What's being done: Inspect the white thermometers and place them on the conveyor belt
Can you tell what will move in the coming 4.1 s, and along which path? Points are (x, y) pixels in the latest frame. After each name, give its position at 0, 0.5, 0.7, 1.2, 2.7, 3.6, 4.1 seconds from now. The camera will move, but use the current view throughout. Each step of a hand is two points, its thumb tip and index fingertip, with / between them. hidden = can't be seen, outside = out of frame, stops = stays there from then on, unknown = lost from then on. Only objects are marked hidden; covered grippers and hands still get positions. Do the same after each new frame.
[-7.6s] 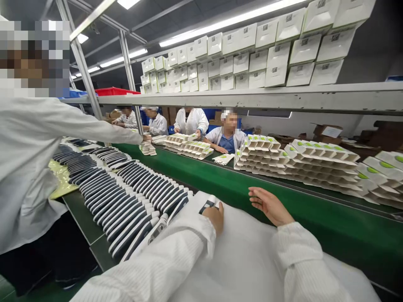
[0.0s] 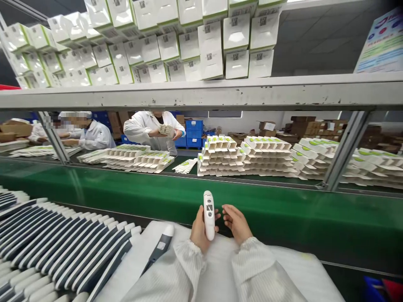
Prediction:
white and navy thermometer: (209, 215) (212, 217) (213, 217) (212, 216) (225, 213) (214, 209) (216, 205)
white and navy thermometer: (159, 249) (159, 249) (159, 249) (159, 249) (169, 244) (183, 212) (188, 212)
left hand: (205, 202)/(212, 206) (205, 203)/(219, 209) (206, 204)/(219, 207) (206, 205)/(219, 207) (168, 261)/(169, 238) (181, 202)/(192, 202) (184, 202)/(197, 202)
right hand: (225, 205)/(224, 207) (227, 205)/(226, 210) (224, 211)/(227, 208) (226, 207)/(226, 206) (227, 204)/(225, 204) (212, 201)/(214, 205) (216, 200)/(215, 199)

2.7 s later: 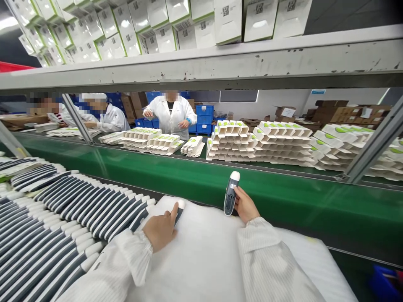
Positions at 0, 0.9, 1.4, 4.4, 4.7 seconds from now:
white and navy thermometer: (231, 194) (214, 189) (217, 186) (244, 177) (241, 176)
white and navy thermometer: (178, 215) (191, 190) (195, 190) hidden (208, 189)
left hand: (177, 228)/(178, 210) (189, 181)/(199, 181) (191, 181)/(204, 182) unknown
right hand: (233, 186)/(231, 186) (219, 182)/(220, 186) (222, 182)/(222, 182) (223, 184)/(233, 175) (231, 184)/(238, 177)

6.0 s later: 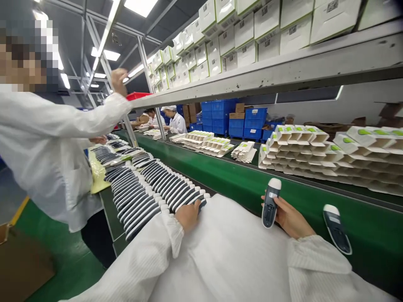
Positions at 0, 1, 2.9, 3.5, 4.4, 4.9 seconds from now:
white and navy thermometer: (271, 203) (269, 192) hidden (376, 228) stops
white and navy thermometer: (195, 204) (236, 192) (263, 196) (303, 204) stops
white and navy thermometer: hidden (195, 201) (213, 194) (224, 188) (241, 177) (257, 187)
white and navy thermometer: hidden hidden (189, 202) (189, 202) (197, 196) (217, 192)
left hand: (200, 216)/(202, 208) (232, 187)/(243, 192) (223, 185)/(231, 187) (230, 184)/(235, 182) (197, 198)/(201, 192) (220, 180)/(227, 184)
right hand: (273, 196)/(267, 193) (271, 185)/(273, 183) (267, 190)/(274, 186) (252, 184)/(251, 186) (246, 184)/(241, 181) (262, 188)/(262, 187)

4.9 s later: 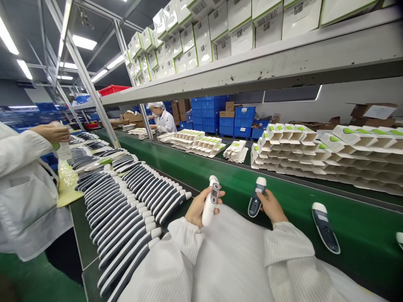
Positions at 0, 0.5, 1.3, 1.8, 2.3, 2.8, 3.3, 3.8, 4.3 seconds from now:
white and navy thermometer: (257, 197) (302, 218) stops
white and navy thermometer: (211, 201) (224, 203) (231, 198) (248, 196) (259, 201) (274, 209) (325, 236) stops
white and navy thermometer: (175, 207) (175, 207) (181, 199) (192, 201) (191, 197) (210, 203) (219, 203) (229, 202) (243, 195)
white and navy thermometer: (153, 254) (153, 254) hidden hidden hidden hidden hidden (159, 257) (196, 188)
left hand: (213, 186)/(221, 189) (221, 187)/(235, 190) (184, 200)/(188, 193) (192, 200)/(194, 192) (195, 201)/(193, 190) (209, 186)/(223, 189) (202, 206)/(207, 196) (138, 277)/(154, 254) (201, 192)/(200, 185)
right hand: (257, 191)/(257, 189) (263, 190)/(263, 187) (234, 190)/(232, 190) (248, 190)/(248, 190) (260, 195)/(261, 193) (254, 188)/(252, 186) (223, 194)/(215, 193) (230, 192)/(223, 190) (242, 189)/(237, 184)

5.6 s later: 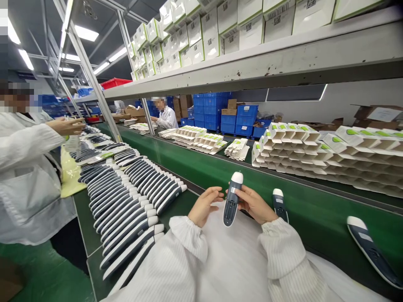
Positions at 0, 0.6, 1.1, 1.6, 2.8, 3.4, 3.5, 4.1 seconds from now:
white and navy thermometer: (232, 199) (239, 196) (256, 195) (315, 224) stops
white and navy thermometer: (171, 199) (179, 194) (200, 203) (210, 204) (250, 194) (265, 197) stops
white and navy thermometer: hidden hidden (167, 195) (167, 195) (199, 197) (216, 198) (216, 195) (226, 190)
left hand: (218, 191)/(222, 190) (184, 194)/(186, 184) (204, 184)/(215, 182) (213, 182)/(217, 178) (207, 175)/(217, 178) (216, 175)/(221, 174) (221, 177)/(220, 174) (134, 247)/(145, 241)
right hand: (233, 189)/(229, 190) (239, 186)/(235, 184) (257, 188)/(257, 188) (216, 196)/(217, 186) (250, 187)/(253, 183) (231, 188)/(231, 189) (216, 197)/(216, 189) (228, 186)/(222, 184)

